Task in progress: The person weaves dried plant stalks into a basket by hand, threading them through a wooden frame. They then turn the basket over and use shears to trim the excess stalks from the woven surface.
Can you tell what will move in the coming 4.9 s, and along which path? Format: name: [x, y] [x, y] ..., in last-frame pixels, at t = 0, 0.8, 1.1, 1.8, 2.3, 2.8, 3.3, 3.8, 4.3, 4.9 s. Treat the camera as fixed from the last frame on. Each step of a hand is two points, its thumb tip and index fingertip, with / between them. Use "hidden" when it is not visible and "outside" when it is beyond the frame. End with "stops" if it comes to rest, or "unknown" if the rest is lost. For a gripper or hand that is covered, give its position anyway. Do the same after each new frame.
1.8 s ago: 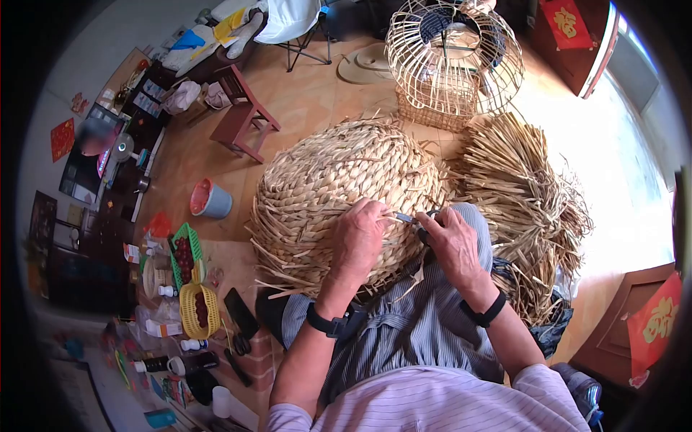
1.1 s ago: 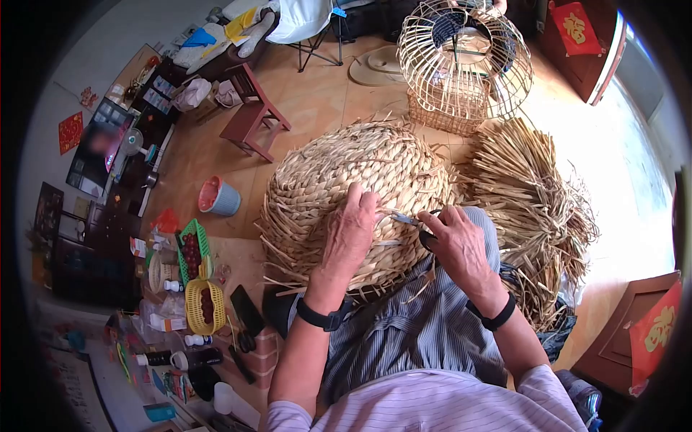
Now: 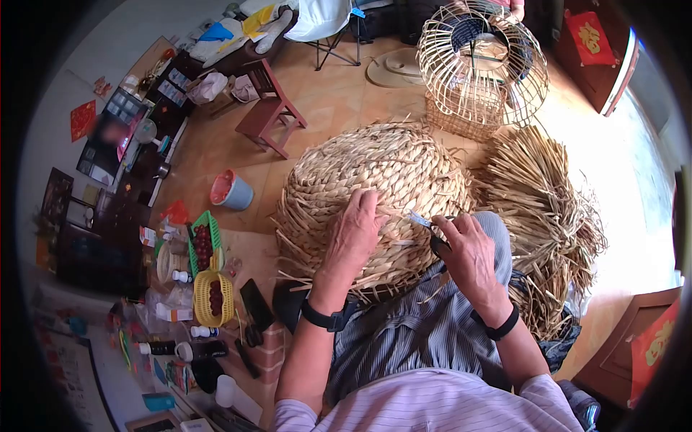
woven straw basket: [373, 207] [370, 209] [372, 208] [371, 208] [350, 212] [348, 214] [374, 209] [356, 210] [346, 216] [361, 209]
black-handled shears: [431, 230] [430, 224] [432, 224] [431, 225] [426, 229] [438, 235] [454, 243] [441, 227] [439, 231] [423, 229]
left hand: [382, 213]/[375, 198] [382, 206]/[396, 200] [381, 209]/[394, 201] [390, 203]/[388, 200] [392, 206]/[393, 201] [387, 205]/[389, 200] [273, 130]/[263, 120] [400, 206]/[400, 211] [393, 214]/[391, 209] [385, 206]/[382, 203]
right hand: [439, 243]/[437, 220] [439, 239]/[436, 214] [440, 239]/[438, 215] [439, 242]/[439, 215] [436, 238]/[433, 217] [449, 245]/[442, 226] [459, 255]/[456, 232] [450, 239]/[444, 219] [449, 244]/[442, 221] [432, 247]/[428, 219]

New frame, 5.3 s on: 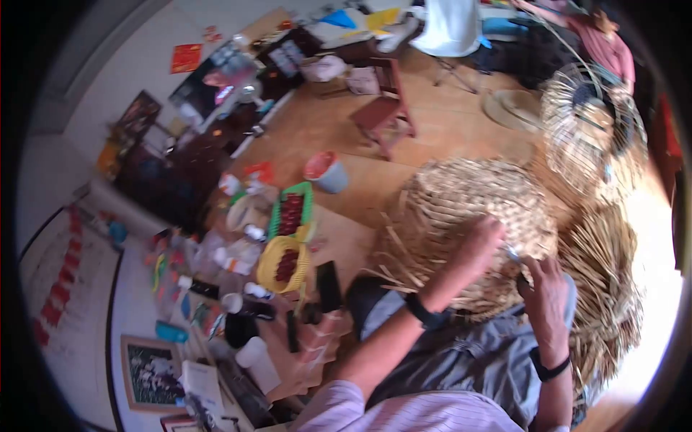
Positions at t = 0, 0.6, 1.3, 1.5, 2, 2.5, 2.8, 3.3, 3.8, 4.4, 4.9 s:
black-handled shears: [521, 268] [522, 276] [522, 276] [519, 268] [522, 278] [519, 275] [518, 248] [515, 254] [518, 251] [516, 249] [510, 260]
left hand: [499, 240]/[498, 238] [495, 227]/[494, 226] [461, 221]/[468, 205] [472, 229]/[486, 215] [468, 230]/[477, 222] [484, 229]/[481, 220] [490, 228]/[485, 221] [439, 196]/[437, 187] [467, 208]/[473, 196] [468, 215]/[475, 207] [470, 213]/[479, 204]
right hand: [525, 280]/[527, 260] [528, 284]/[527, 267] [520, 285]/[523, 264] [518, 279]/[521, 259] [521, 290]/[525, 270] [517, 284]/[522, 265] [519, 261]/[524, 242] [516, 267]/[520, 248] [518, 269]/[524, 242] [519, 259]/[523, 242] [502, 272]/[507, 254]

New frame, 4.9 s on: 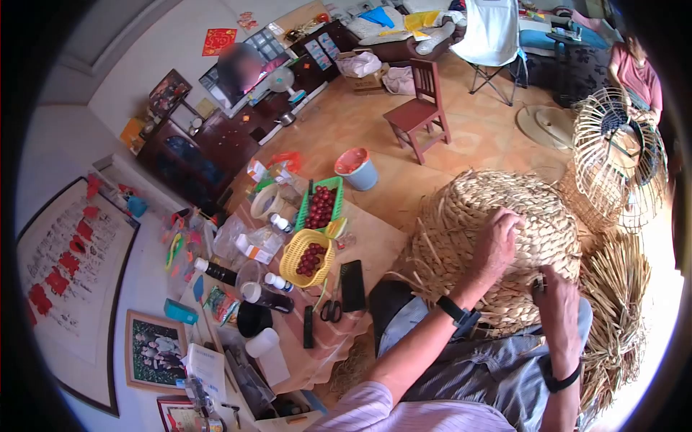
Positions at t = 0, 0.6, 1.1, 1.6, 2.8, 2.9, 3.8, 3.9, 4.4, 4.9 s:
woven straw basket: [494, 248] [505, 250] [507, 250] [486, 248] [519, 260] [519, 260] [522, 257] stops
black-handled shears: [540, 281] [539, 316] [545, 324] [527, 306] [564, 326] [564, 322] [563, 317] [564, 317] [563, 311] [559, 311]
left hand: [507, 229]/[517, 222] [539, 223]/[540, 211] [477, 198]/[478, 185] [458, 261]/[463, 239] [504, 307]/[519, 301] [523, 303]/[536, 296] [546, 298]/[547, 294] [546, 297]/[546, 295] [550, 294]/[550, 290] [552, 297]/[551, 294]
right hand: [530, 292]/[537, 274] [530, 323]/[537, 310] [537, 330]/[542, 310] [519, 317]/[523, 296] [558, 343]/[567, 321] [559, 338]/[567, 318] [560, 337]/[571, 314] [560, 336]/[571, 314] [563, 331]/[572, 306] [563, 329]/[566, 310]

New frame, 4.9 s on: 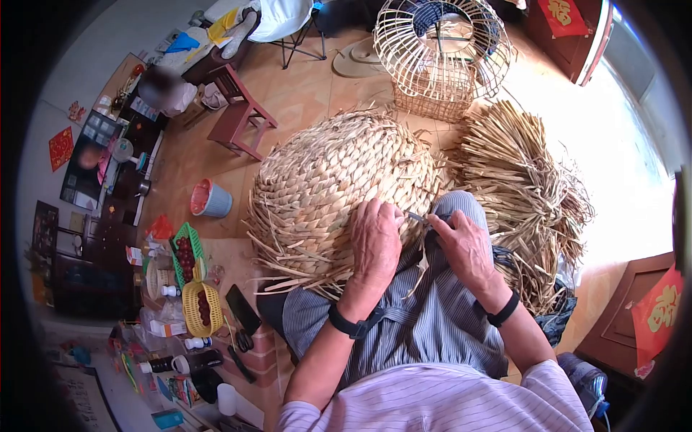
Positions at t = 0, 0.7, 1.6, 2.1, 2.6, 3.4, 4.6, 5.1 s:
woven straw basket: [346, 199] [315, 212] [289, 221] [294, 217] [302, 212] [302, 213] [292, 221] [300, 218]
black-handled shears: [425, 222] [392, 234] [362, 221] [372, 218] [360, 211] [358, 205] [386, 225] [352, 220]
left hand: [400, 217]/[396, 215] [324, 325]/[327, 315] [309, 216]/[299, 208] [319, 206]/[311, 207] [314, 201]/[310, 202] [319, 204]/[317, 205] [293, 225]/[284, 207] [287, 205]/[287, 202]
right hand: [444, 237]/[433, 217] [403, 249]/[389, 225] [373, 233]/[362, 213] [389, 228]/[371, 207] [372, 220]/[362, 198] [381, 211]/[359, 195] [398, 234]/[383, 215] [363, 228]/[346, 210]

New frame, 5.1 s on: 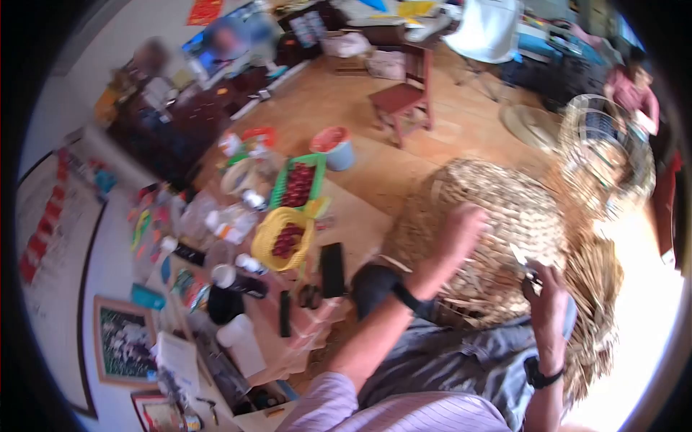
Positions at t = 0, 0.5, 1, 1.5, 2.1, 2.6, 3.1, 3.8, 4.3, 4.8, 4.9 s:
black-handled shears: [528, 272] [522, 269] [513, 264] [514, 262] [517, 263] [514, 253] [513, 259] [496, 260] stops
left hand: [479, 222]/[482, 220] [474, 221]/[481, 212] [484, 230]/[483, 223] [484, 226]/[484, 221] [490, 227]/[487, 223] [488, 228]/[484, 224] [473, 209]/[472, 206] [463, 237]/[465, 231] [469, 236]/[472, 232] [459, 218]/[462, 212] [445, 195]/[448, 187]
right hand: [528, 283]/[531, 263] [522, 278]/[527, 261] [518, 278]/[520, 258] [521, 277]/[523, 257] [521, 273]/[521, 252] [517, 263]/[519, 242] [515, 266]/[515, 250] [503, 268]/[502, 253] stops

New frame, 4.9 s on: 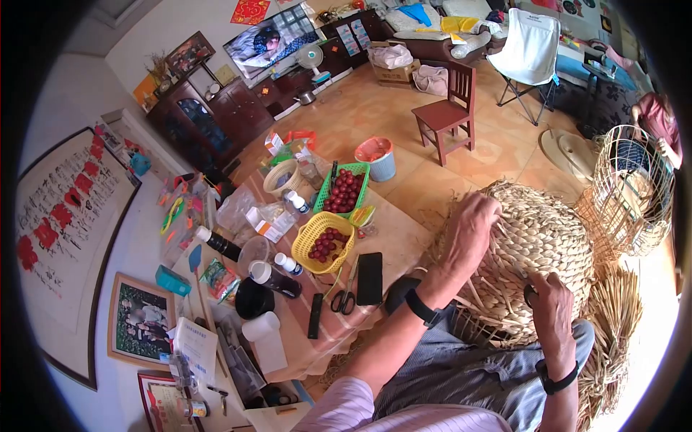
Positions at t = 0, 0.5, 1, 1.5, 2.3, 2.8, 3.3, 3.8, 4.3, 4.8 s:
woven straw basket: [512, 260] [512, 260] [515, 261] [521, 266] [525, 267] [529, 269] [529, 268] [530, 267] [523, 264] [529, 269]
black-handled shears: [528, 286] [551, 302] [545, 311] [543, 307] [544, 293] [541, 296] [551, 309] [548, 306] [545, 309] [547, 312]
left hand: [491, 217]/[495, 209] [508, 290]/[519, 265] [513, 283]/[513, 268] [514, 279]/[515, 271] [514, 276]/[513, 271] [515, 276]/[514, 272] [512, 279]/[520, 266] [516, 288]/[516, 282] [518, 287]/[516, 285] [484, 245]/[488, 233]
right hand: [534, 293]/[534, 278] [551, 314]/[556, 297] [545, 323]/[550, 304] [543, 318]/[548, 300] [547, 308]/[548, 288] [545, 311]/[547, 299] [552, 322]/[557, 302] [555, 324]/[553, 298] [549, 323]/[549, 303] [553, 326]/[552, 306]

